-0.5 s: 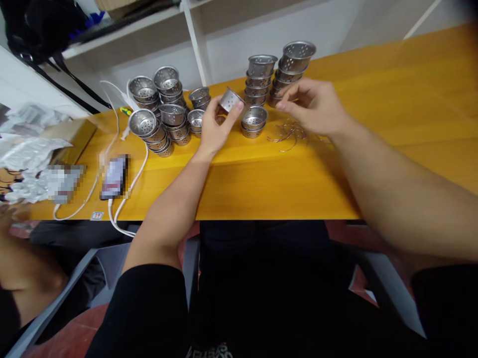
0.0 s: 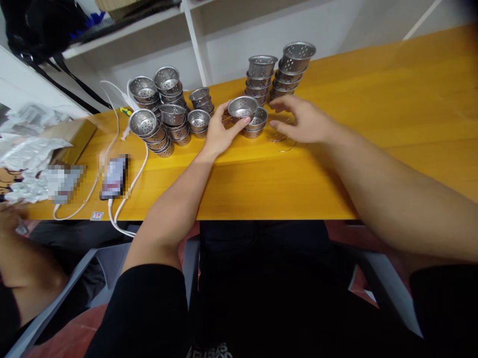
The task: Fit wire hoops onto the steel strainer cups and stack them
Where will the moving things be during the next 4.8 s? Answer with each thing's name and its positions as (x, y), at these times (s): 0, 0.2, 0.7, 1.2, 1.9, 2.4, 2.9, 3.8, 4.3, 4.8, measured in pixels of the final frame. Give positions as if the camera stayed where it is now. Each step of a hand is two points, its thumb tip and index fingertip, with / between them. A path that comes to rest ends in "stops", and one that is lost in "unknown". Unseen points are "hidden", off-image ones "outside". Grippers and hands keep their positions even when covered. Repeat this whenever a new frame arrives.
short stack of steel strainer cups: (255, 124) (250, 130) stops
perforated steel strainer cup: (199, 120) (199, 120) (199, 120) (199, 120) (194, 118) (216, 115) (214, 102) (255, 99) (255, 107) (244, 106)
left hand: (248, 120)/(237, 100) (249, 121)/(241, 102) (251, 125)/(245, 110) (251, 124)/(242, 107) (232, 117)/(219, 109) (227, 116)/(220, 110) (226, 104)/(221, 104) (255, 118)/(253, 88) (254, 128)/(253, 88) (240, 124)/(243, 89)
right hand: (262, 126)/(264, 112) (256, 128)/(254, 106) (257, 123)/(249, 114) (250, 132)/(245, 111) (255, 128)/(250, 110) (254, 129)/(250, 107) (256, 127)/(253, 101) (259, 119)/(254, 108) (261, 117)/(253, 116) (257, 128)/(252, 117)

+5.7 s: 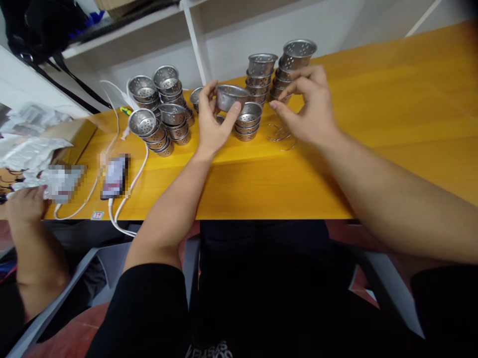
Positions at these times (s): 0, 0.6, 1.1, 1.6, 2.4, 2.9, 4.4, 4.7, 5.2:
perforated steel strainer cup: (232, 98) (246, 101) (247, 108) (248, 107) stops
perforated steel strainer cup: (220, 121) (220, 121) (220, 121) (220, 121) (217, 124) (216, 109) (250, 108) (251, 107) (238, 95)
thin wire hoop: (282, 97) hidden hidden hidden hidden hidden (262, 104) (264, 104) hidden
left hand: (228, 105)/(213, 71) (242, 115)/(233, 85) (245, 118)/(240, 92) (243, 113)/(241, 96) (221, 128)/(212, 106) (227, 121)/(211, 90) (246, 126)/(263, 89) (240, 126)/(264, 89) (248, 109)/(233, 76)
right hand: (270, 107)/(271, 104) (260, 121)/(258, 98) (256, 125)/(252, 103) (255, 128)/(248, 109) (255, 132)/(251, 100) (259, 122)/(255, 94) (260, 119)/(264, 118) (258, 120)/(265, 117) (268, 110)/(277, 108)

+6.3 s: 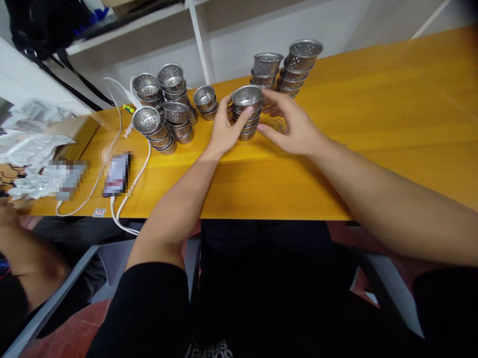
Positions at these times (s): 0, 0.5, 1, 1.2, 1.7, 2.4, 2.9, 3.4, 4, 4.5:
short stack of steel strainer cups: (247, 132) (247, 132) (239, 121) (238, 118) (234, 102) (234, 102) (234, 102) (234, 102) (234, 102) hidden
perforated steel strainer cup: (247, 99) (246, 99) (236, 88) (233, 87) (231, 69) stops
perforated steel strainer cup: (205, 96) (205, 96) (205, 96) (205, 96) (205, 95) (224, 107) (254, 129) (256, 128) (261, 126) (265, 98)
perforated steel strainer cup: hidden hidden hidden hidden hidden (205, 101) (205, 101) (224, 112) (239, 128) (242, 126)
left hand: (248, 110)/(242, 89) (249, 109)/(244, 96) (233, 106)/(221, 98) (233, 113)/(231, 114) (226, 113)/(224, 102) (221, 117)/(224, 112) (235, 121)/(235, 108) (231, 121)/(225, 123) (240, 105)/(228, 123) (257, 124)/(248, 87)
right hand: (253, 132)/(254, 89) (254, 131)/(251, 92) (250, 140)/(245, 110) (253, 138)/(247, 122) (253, 138)/(248, 127) (254, 136)/(250, 124) (256, 134)/(257, 131) (256, 132)/(260, 129) (261, 139)/(263, 135) (261, 120)/(261, 111)

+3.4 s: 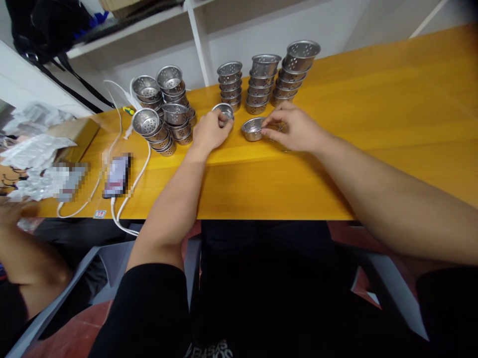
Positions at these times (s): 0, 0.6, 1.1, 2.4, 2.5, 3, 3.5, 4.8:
perforated steel strainer cup: (254, 129) (259, 127) (262, 100) (254, 116) (255, 117) (246, 113) (249, 115) (223, 105)
perforated steel strainer cup: (223, 113) (237, 129) (241, 127) stops
left hand: (230, 122)/(224, 124) (239, 106)/(227, 124) (256, 125)/(246, 88) (257, 134)/(261, 103) (260, 134)/(261, 105) (253, 117)/(252, 103) (253, 119)/(255, 105) (226, 90)/(222, 103)
right hand: (255, 133)/(259, 130) (260, 140)/(262, 135) (260, 121)/(260, 112) (258, 126)/(259, 128) (267, 115)/(270, 122) (252, 137)/(250, 128) (249, 138)/(246, 127) (267, 134)/(266, 137)

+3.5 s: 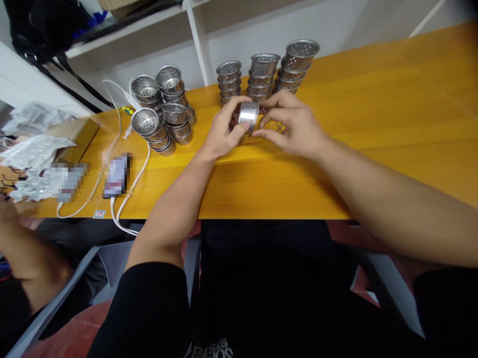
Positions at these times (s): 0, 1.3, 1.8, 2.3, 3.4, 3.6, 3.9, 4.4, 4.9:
perforated steel strainer cup: (249, 115) (223, 104) (229, 113) (234, 125) (239, 127) stops
perforated steel strainer cup: (240, 127) (240, 127) (240, 127) (259, 129) (252, 114) (253, 116) (253, 115) (235, 106) (221, 109)
thin wire hoop: hidden hidden (286, 128) hidden (264, 111) (264, 112) (265, 112) hidden hidden
left hand: (252, 119)/(254, 105) (226, 90)/(221, 103) (238, 120)/(225, 102) (243, 129)/(231, 112) (253, 135)/(258, 103) (254, 136)/(261, 104) (254, 132)/(260, 104) (246, 122)/(236, 94) (232, 117)/(216, 97)
right hand: (248, 138)/(245, 127) (267, 134)/(266, 137) (280, 117)/(278, 119) (258, 142)/(264, 139) (259, 124)/(259, 126) (260, 126)/(257, 126) (260, 124)/(247, 118) (264, 118)/(264, 118) (275, 132)/(283, 130)

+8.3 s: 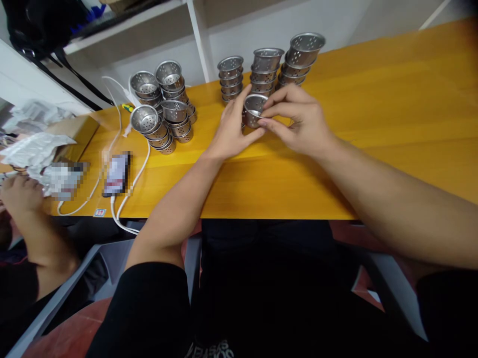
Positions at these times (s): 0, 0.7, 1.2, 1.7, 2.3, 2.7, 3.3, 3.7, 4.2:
perforated steel strainer cup: (255, 110) (255, 119) (253, 118) (255, 114) (236, 99) (221, 102) (234, 109) stops
left hand: (266, 130)/(260, 85) (265, 138)/(267, 96) (257, 135)/(264, 97) (257, 130)/(264, 93) (245, 112)/(234, 72) (228, 104)/(214, 83) (239, 119)/(227, 91) (241, 116)/(230, 89) (244, 113)/(236, 92)
right hand: (255, 122)/(245, 115) (253, 143)/(253, 139) (255, 138)/(259, 129) (256, 130)/(261, 125) (260, 123)/(259, 118) (267, 137)/(276, 132) (261, 139)/(268, 136) stops

